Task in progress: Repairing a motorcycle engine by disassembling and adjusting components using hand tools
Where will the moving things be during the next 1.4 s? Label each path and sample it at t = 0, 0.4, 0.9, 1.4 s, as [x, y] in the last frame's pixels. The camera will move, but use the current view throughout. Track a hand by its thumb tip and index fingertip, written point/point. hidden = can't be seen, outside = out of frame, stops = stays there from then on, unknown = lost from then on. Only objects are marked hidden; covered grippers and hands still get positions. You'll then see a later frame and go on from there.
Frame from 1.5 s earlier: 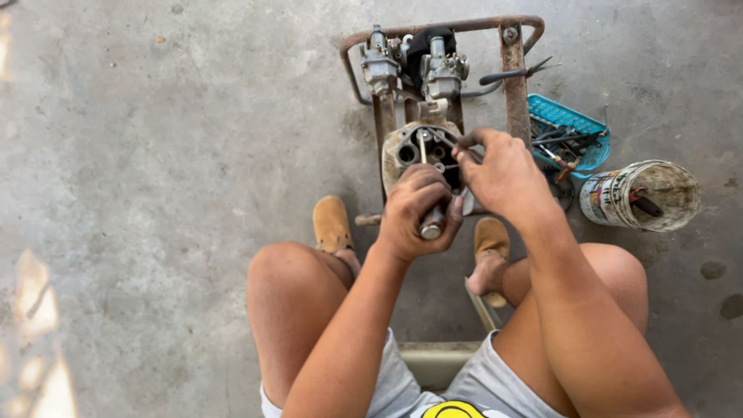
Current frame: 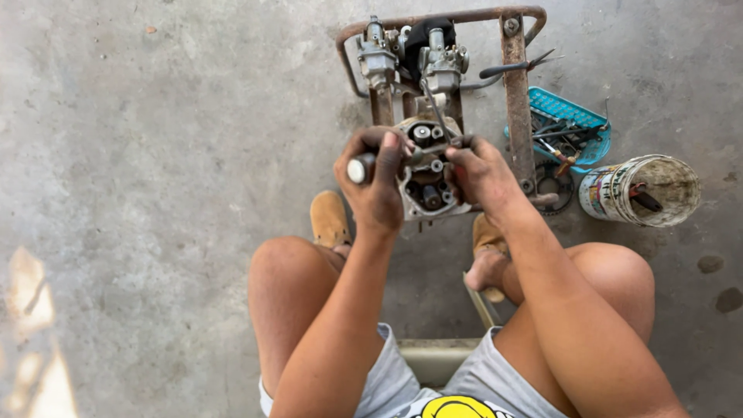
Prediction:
orange-handled screwdriver with metal cap: [385, 163] [416, 146] [422, 158] [434, 157]
red-handled screwdriver: [448, 137] [480, 135] [477, 146] [466, 164]
left hand: [389, 134]/[400, 154] [415, 115]/[419, 123] [425, 156]/[421, 145] [441, 154]/[427, 137]
right hand: [451, 151]/[447, 151] [465, 133]/[467, 152] [462, 156]/[469, 165] [458, 191]/[475, 185]

